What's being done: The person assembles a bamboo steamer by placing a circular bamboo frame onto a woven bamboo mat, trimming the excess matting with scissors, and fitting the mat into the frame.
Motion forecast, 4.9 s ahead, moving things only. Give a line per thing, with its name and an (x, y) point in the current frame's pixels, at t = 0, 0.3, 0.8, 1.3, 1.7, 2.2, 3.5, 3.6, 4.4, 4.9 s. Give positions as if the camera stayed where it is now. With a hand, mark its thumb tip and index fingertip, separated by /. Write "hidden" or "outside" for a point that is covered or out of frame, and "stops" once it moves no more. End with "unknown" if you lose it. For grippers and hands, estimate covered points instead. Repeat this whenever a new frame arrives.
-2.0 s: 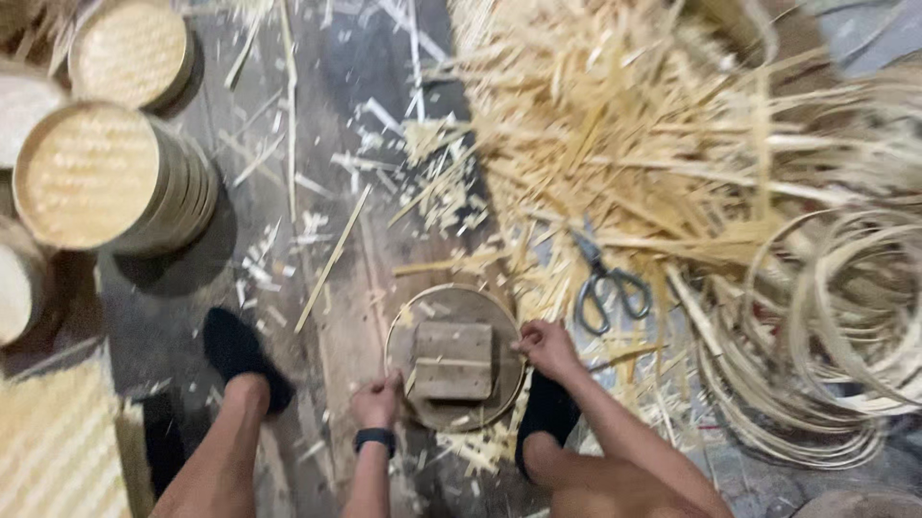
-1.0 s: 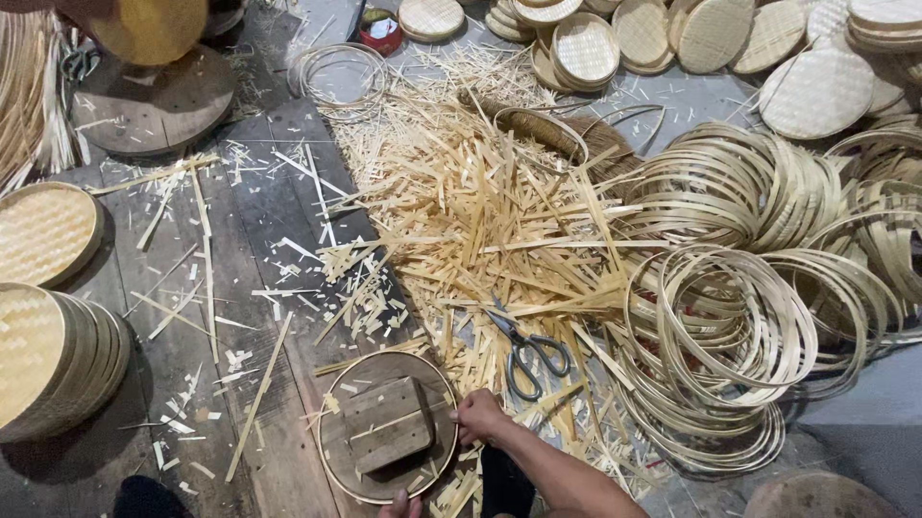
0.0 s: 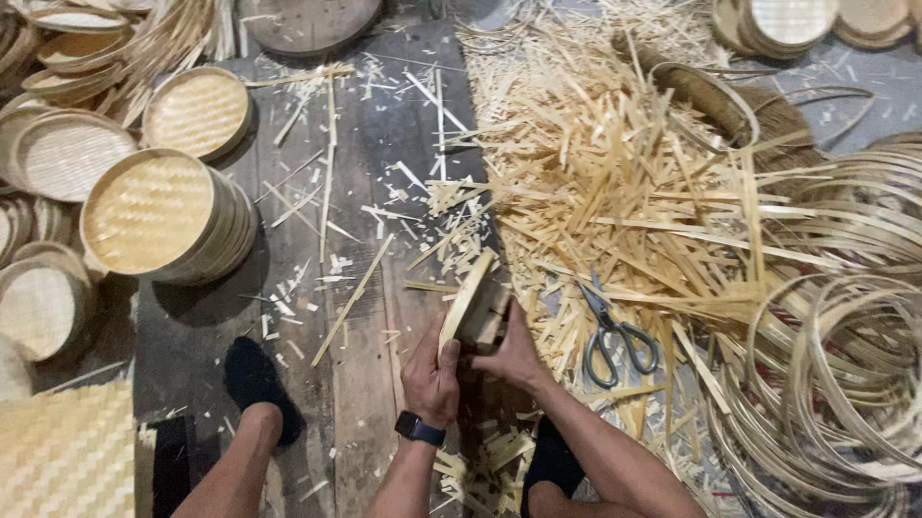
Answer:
round wooden mold with block handle: (484, 311) (503, 340) (552, 338) (461, 344) (454, 337) (454, 337) hidden hidden hidden hidden
round woven bamboo tray: (464, 305) (397, 338) (347, 154) outside stops
square woven bamboo mat: (63, 458) (63, 458) (63, 458) (63, 458) (12, 510) hidden (449, 339) (450, 333) (449, 321) (456, 321)
left hand: (445, 341)/(432, 311) (353, 347)/(351, 344) (358, 268)/(370, 268) (403, 336)/(403, 331) (206, 396)/(184, 385) (261, 326)/(252, 309) (387, 354)/(384, 352) (388, 352)/(383, 350) (382, 338)/(373, 336) (388, 326)/(361, 316)
right hand: (462, 363)/(503, 289) (516, 374)/(526, 317) (567, 361)/(578, 328) (516, 340)/(498, 340) (529, 368)/(524, 366) (521, 374)/(520, 373) (512, 333)/(528, 320) (512, 331)/(527, 318) (726, 305)/(771, 293) (878, 371)/(884, 367)

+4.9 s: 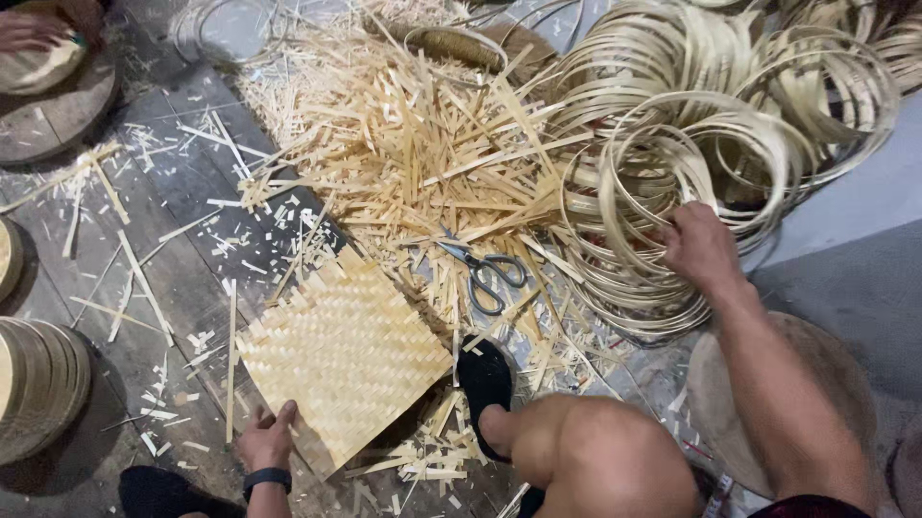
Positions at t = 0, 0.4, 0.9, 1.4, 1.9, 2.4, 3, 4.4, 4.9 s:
thin bamboo hoop: (666, 173) (667, 183) (356, 309) (409, 402) (435, 444) (381, 344) (368, 342) (323, 416) (249, 432)
left hand: (290, 403)/(258, 408) (238, 403)/(208, 417) (186, 356)/(234, 339) (280, 388)/(312, 389) (241, 386)/(305, 408) (235, 365)/(286, 349) (243, 371)/(294, 367) (166, 386)/(180, 397) (86, 441)/(96, 427)
right hand: (663, 226)/(665, 221) (686, 212)/(678, 205) (479, 234)/(462, 246) (315, 394)/(323, 369) (300, 438)/(316, 413) (404, 227)/(400, 235) (407, 227)/(399, 240) (320, 393)/(314, 384) (353, 411)/(384, 412)

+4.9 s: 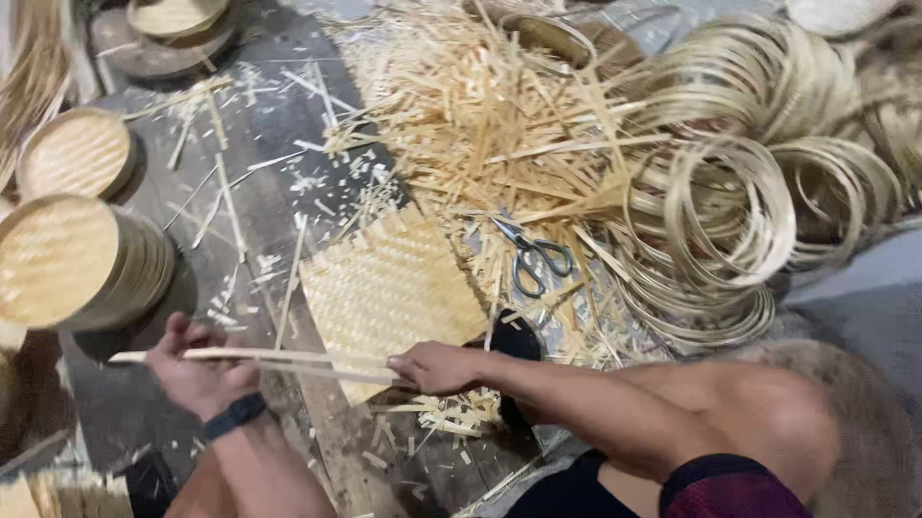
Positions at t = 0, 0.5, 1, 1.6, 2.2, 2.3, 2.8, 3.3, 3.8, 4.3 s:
thin bamboo hoop: (295, 363) (290, 323) (603, 18) hidden hidden hidden hidden hidden hidden hidden
thin bamboo hoop: hidden hidden hidden (698, 194) (545, 145) (490, 192) (451, 282) (456, 355) (422, 322) (386, 303)
left hand: (165, 334)/(176, 323) (145, 310)/(176, 307) (275, 284)/(276, 274) (273, 288)/(281, 282) (346, 259)/(335, 231) (343, 232)/(355, 206) (345, 247)/(372, 248) (332, 248)/(383, 305) (322, 269)/(375, 285) (270, 265)/(284, 293)
right hand: (389, 368)/(414, 377) (399, 326)/(422, 337) (571, 139)/(602, 135) (667, 217)/(663, 222) (689, 112)/(681, 173) (622, 119)/(635, 176) (438, 213)/(472, 190) (375, 308)/(408, 278) (377, 244)/(384, 226) (426, 206)/(432, 242)

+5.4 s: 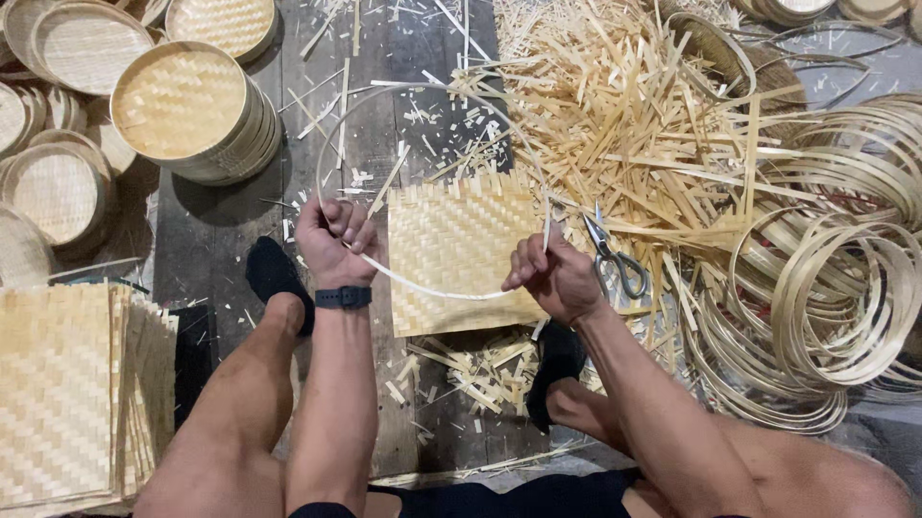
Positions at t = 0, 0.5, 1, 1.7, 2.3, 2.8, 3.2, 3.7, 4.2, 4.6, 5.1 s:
thin bamboo hoop: (434, 191) (472, 225) (471, 238) (469, 266) (468, 268) (467, 275) (466, 275) (466, 278) (466, 278) (468, 285) (470, 286)
left hand: (315, 187)/(328, 214) (365, 203)/(382, 223) (375, 217)/(386, 230) (405, 279)/(401, 273) (404, 283)/(398, 277) (404, 289)/(399, 283) (402, 292)/(396, 288) (403, 296)/(397, 294) (416, 259)/(405, 247) (455, 226)/(454, 224) (456, 228)/(453, 227)
right hand: (561, 217)/(543, 263) (582, 186)/(545, 208) (564, 213)/(547, 227) (528, 256)/(531, 248) (525, 257)/(530, 251) (526, 263)/(531, 259) (526, 261)/(531, 258) (527, 268)/(529, 264) (470, 339)/(482, 299) (466, 340)/(446, 302) (462, 337)/(446, 299)

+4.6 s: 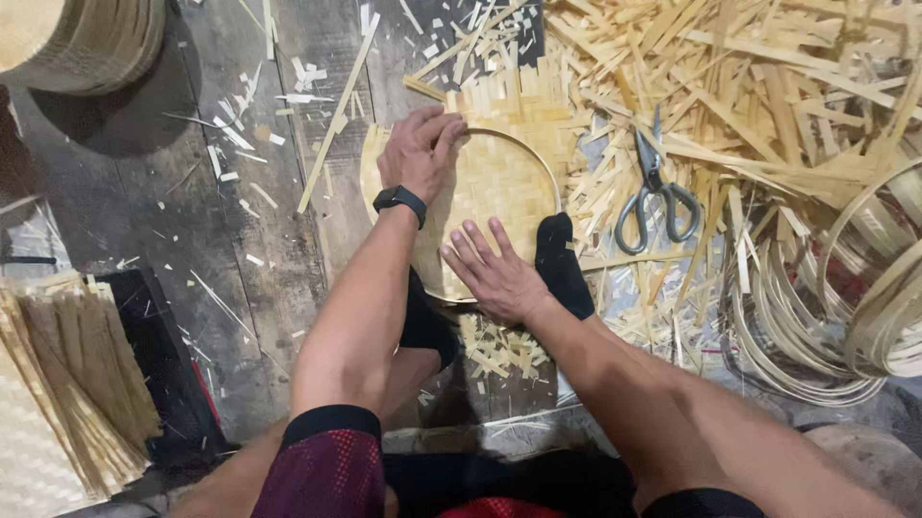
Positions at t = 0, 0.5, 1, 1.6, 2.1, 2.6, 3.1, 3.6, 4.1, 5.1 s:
square woven bamboo mat: (473, 194) (473, 194) (473, 194) (473, 194) (479, 217) (469, 213) (476, 214) (472, 224) (434, 220) (471, 202)
thin bamboo hoop: (477, 214) (479, 214) (478, 216) (473, 216) (475, 226) (466, 217) (477, 220) (475, 228) (434, 220) (473, 205)
left hand: (457, 128)/(455, 120) (459, 129)/(455, 122) (457, 127)/(452, 124) (453, 124)/(452, 118) (460, 122)/(452, 138) (453, 120)/(444, 139) (394, 140)/(387, 116) (388, 164)/(396, 181) (316, 226)/(323, 232) (330, 176)/(355, 167)
right hand: (472, 287)/(445, 245) (467, 286)/(444, 246) (440, 302)/(439, 249) (447, 299)/(444, 249) (494, 128)/(492, 127) (518, 127)/(519, 155) (410, 125)/(426, 128) (396, 144)/(429, 150) (711, 211)/(726, 203) (627, 160)/(589, 160)

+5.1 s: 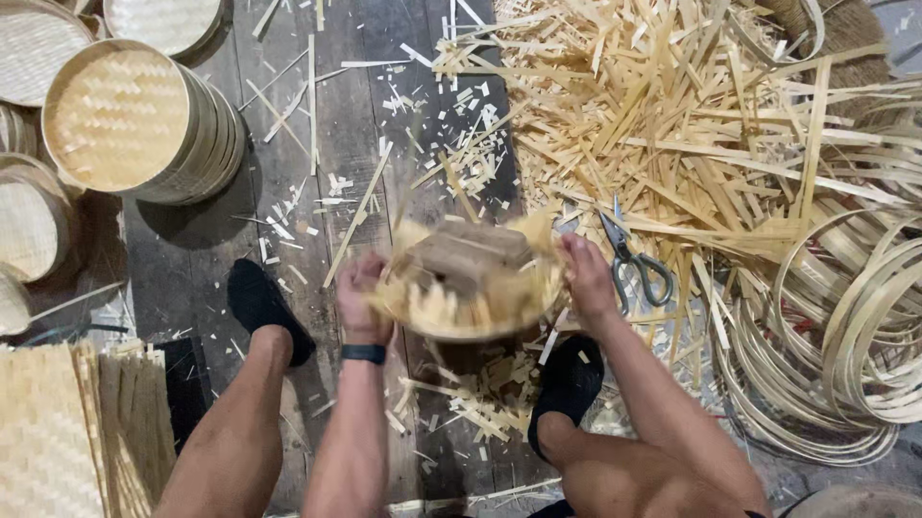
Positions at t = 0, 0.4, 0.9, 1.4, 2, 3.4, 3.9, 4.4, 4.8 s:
round wooden mold with block handle: (470, 262) (472, 288) (467, 274) (478, 277) (479, 296) (485, 307) (481, 314) (473, 311) (471, 314)
square woven bamboo mat: (467, 285) (472, 287) (466, 279) (477, 283) (477, 303) (479, 315) (472, 322) (465, 313) (463, 317)
thin bamboo hoop: (468, 288) (472, 291) (464, 281) (474, 283) (475, 303) (480, 312) (475, 318) (469, 315) (467, 318)
gray-handled metal scissors: (628, 259) (628, 259) (618, 277) (639, 304) (575, 289) (538, 261) stops
left hand: (352, 267)/(372, 260) (461, 292)/(418, 256) (496, 323)/(462, 251) (503, 327)/(480, 254) (518, 316)/(448, 263) (498, 348)/(492, 271) (474, 364)/(503, 285) (506, 332)/(462, 263) (494, 350)/(481, 271)
right hand: (582, 244)/(556, 247) (583, 278)/(582, 275) (617, 317)/(628, 300) (619, 322)/(641, 339) (575, 310)/(593, 292) (550, 274)/(568, 254) (556, 271)/(567, 263) (547, 277)/(565, 258) (545, 281)/(567, 277)

